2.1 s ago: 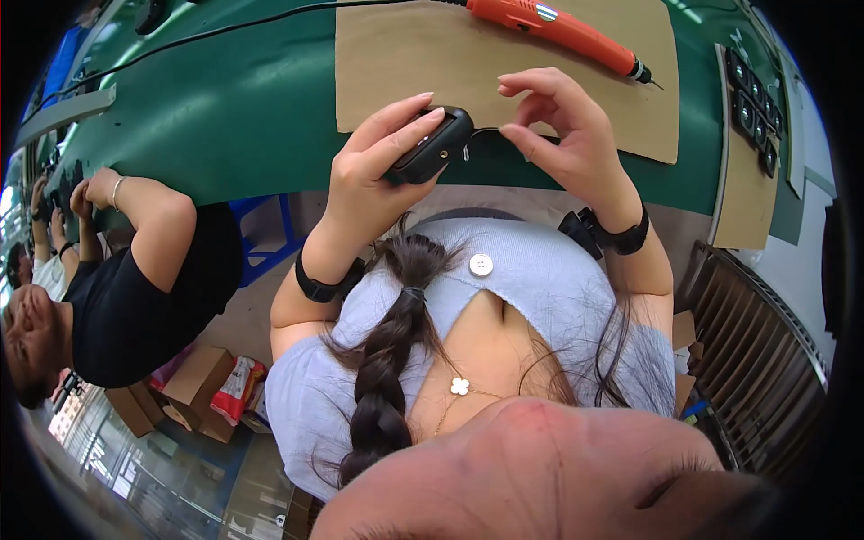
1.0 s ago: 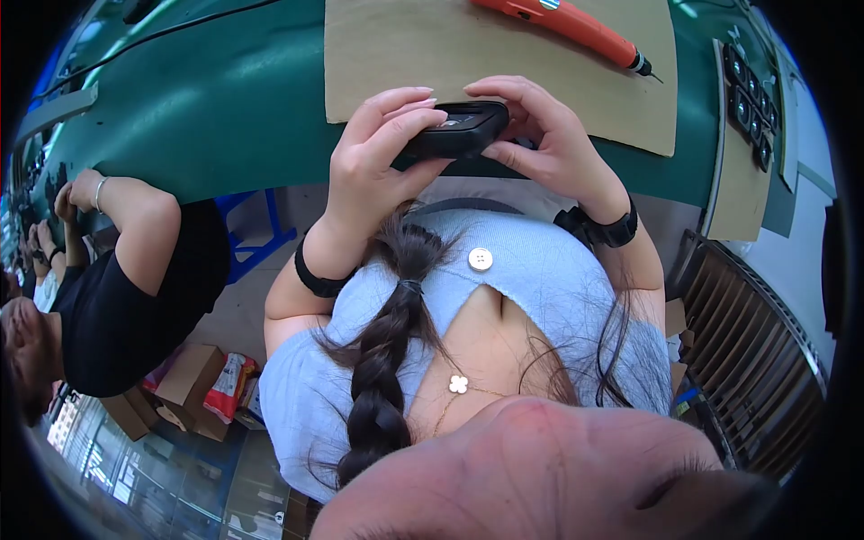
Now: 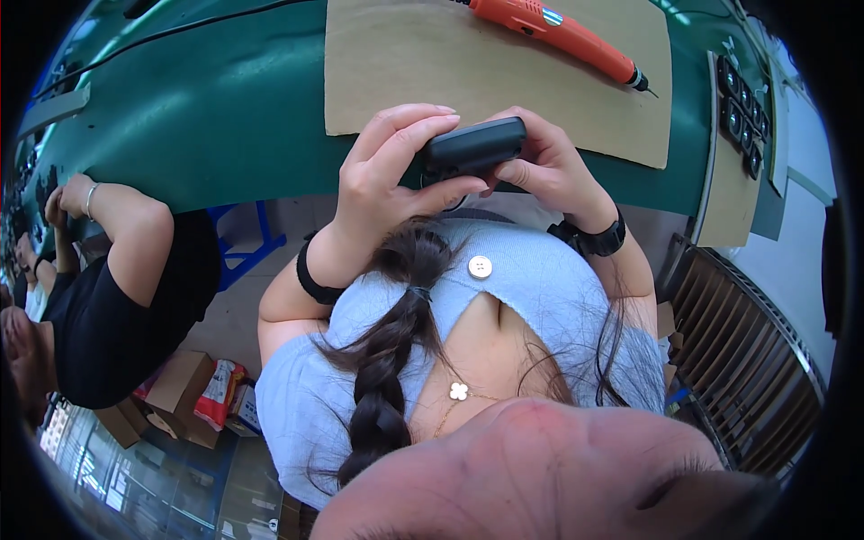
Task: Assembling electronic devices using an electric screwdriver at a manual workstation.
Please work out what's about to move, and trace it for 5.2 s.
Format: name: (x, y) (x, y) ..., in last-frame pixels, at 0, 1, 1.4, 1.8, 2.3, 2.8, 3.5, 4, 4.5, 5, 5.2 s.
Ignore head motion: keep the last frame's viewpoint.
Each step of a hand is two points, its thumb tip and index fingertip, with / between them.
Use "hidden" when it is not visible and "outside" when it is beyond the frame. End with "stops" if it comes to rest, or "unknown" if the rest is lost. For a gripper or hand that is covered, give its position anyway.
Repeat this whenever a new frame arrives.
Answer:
black speaker module with wire: (474, 146) (525, 168) (531, 176) (527, 179) (489, 141) (472, 157) (454, 145) (446, 148) (396, 122) (231, 89) (231, 89)
orange electric screwdriver: (556, 32) (556, 32) (556, 32) (556, 32) (556, 32) (556, 32) (556, 32) (556, 32) (556, 32) (594, 32) (700, 49)
left hand: (475, 180)/(454, 115) (504, 206)/(497, 139) (498, 207)/(490, 156) (492, 210)/(480, 134) (430, 158)/(435, 95) (380, 155)/(440, 98) (384, 109)/(472, 135) (389, 106)/(471, 139) (361, 125)/(388, 102) (190, 75)/(173, 72) outside
right hand: (496, 174)/(473, 134) (517, 116)/(468, 114) (513, 125)/(467, 116) (506, 126)/(467, 116) (510, 154)/(473, 97) (489, 177)/(458, 109) (480, 95)/(477, 138) (479, 95)/(486, 155) (503, 99)/(492, 70) (558, 19)/(572, 2) (692, 30)/(643, 9)

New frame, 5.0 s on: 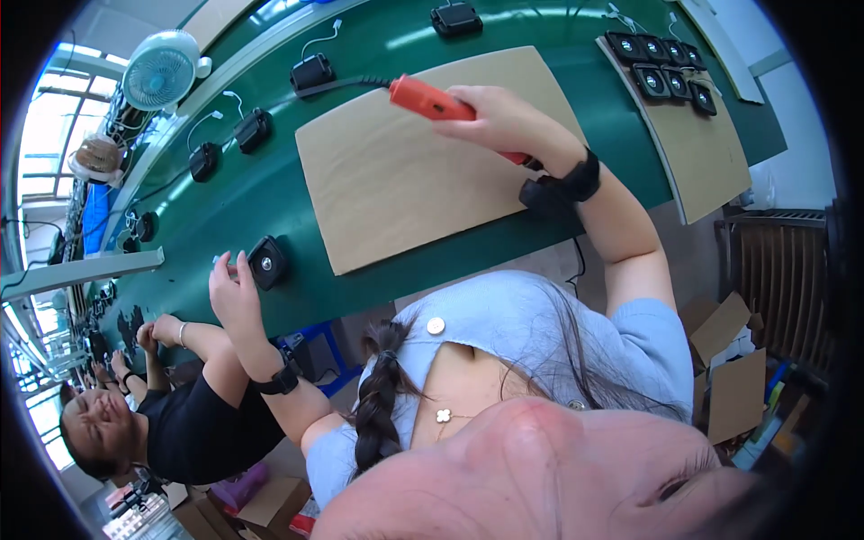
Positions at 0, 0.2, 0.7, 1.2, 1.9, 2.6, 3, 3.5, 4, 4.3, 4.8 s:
orange electric screwdriver: (466, 119) (503, 74) (473, 124) (511, 90) (455, 109) (452, 110) (473, 98) (424, 120) (417, 119) (378, 141) (523, 130)
black speaker module with wire: (456, 19) (456, 19) (457, 15) (431, 115) (409, 204) (415, 202) (418, 200) stops
left hand: (237, 255)/(226, 252) (322, 160)/(319, 147) (448, 38)/(449, 6) (422, 156)/(419, 102) (436, 230)/(430, 186) unknown
right hand: (436, 129)/(446, 104) (481, 70)/(462, 82) (451, 116)/(431, 136) (497, 109)/(460, 92) (438, 114)/(435, 46) (435, 131)/(439, 55) (413, 117)/(448, 47) (388, 133)/(389, 116) (373, 143)/(376, 108) (353, 163)/(345, 117) (487, 123)/(492, 104)

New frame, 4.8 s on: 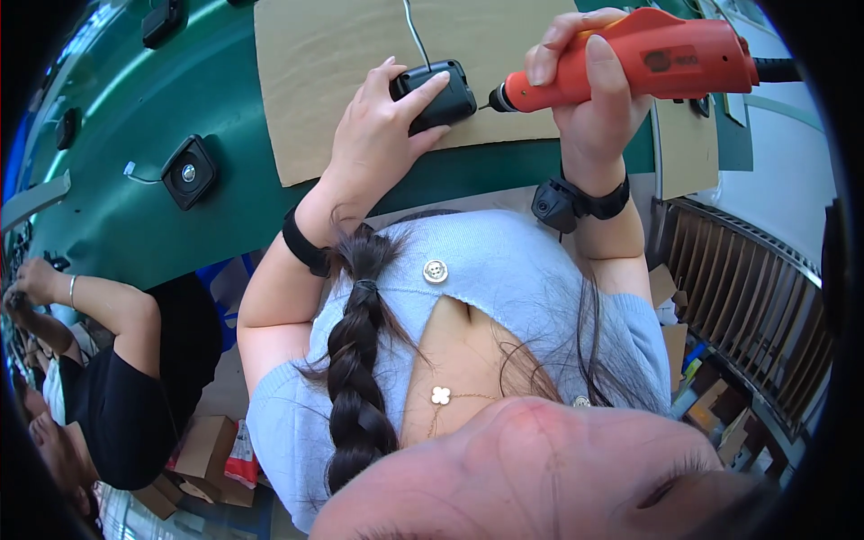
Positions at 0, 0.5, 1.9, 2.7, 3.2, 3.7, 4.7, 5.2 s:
orange electric screwdriver: (628, 65) (615, 72) (569, 83) (505, 53) outside (468, 53) stops
black speaker module with wire: (433, 96) (433, 98) (435, 90) (437, 81) (424, 81) (475, 60) (513, 34) (616, 70)
black speaker module with wire: (701, 104) (701, 104) (701, 104) (701, 104) (701, 104) (701, 104) (688, 80) (699, 89)
left hand: (433, 127)/(444, 77) (435, 126)/(445, 77) (435, 122)/(441, 73) (438, 117)/(442, 65) (427, 114)/(414, 53) (482, 106)/(465, 12) (537, 77)/outside (604, 99)/(647, 40)
right hand: (590, 38)/(588, 21) (568, 68)/(587, 37) (517, 88)/(505, 40) (439, 72)/(434, 51) (491, 12)/outside (567, 58)/(497, 23) (691, 73)/(702, 73) (621, 98)/(649, 28)

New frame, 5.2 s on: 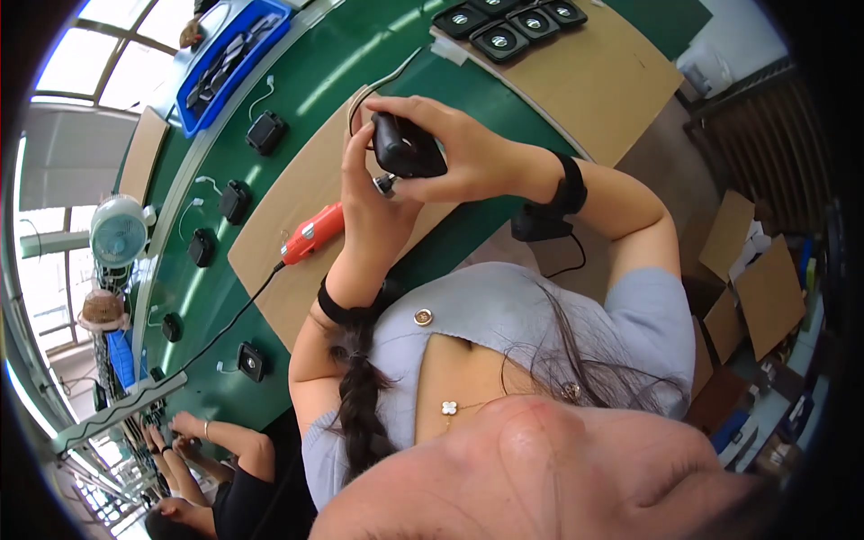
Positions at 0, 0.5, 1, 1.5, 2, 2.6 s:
orange electric screwdriver: (335, 220) (335, 220) (335, 220) (335, 220) (338, 219) (282, 190)
black speaker module with wire: (408, 146) outside (602, 4) (582, 2) stops
black speaker module with wire: (266, 132) (266, 132) (266, 132) (278, 121) (249, 184) (321, 276)
left hand: (427, 173)/(367, 124) (263, 241)/(238, 220) (273, 152)/(258, 126) (294, 133)/(273, 101) (287, 172)/(257, 133) (362, 283)/(333, 255)
right hand: (405, 183)/(369, 100) outside outside (454, 114)/(435, 106) (357, 225)/(333, 198) (268, 179)/(263, 159)

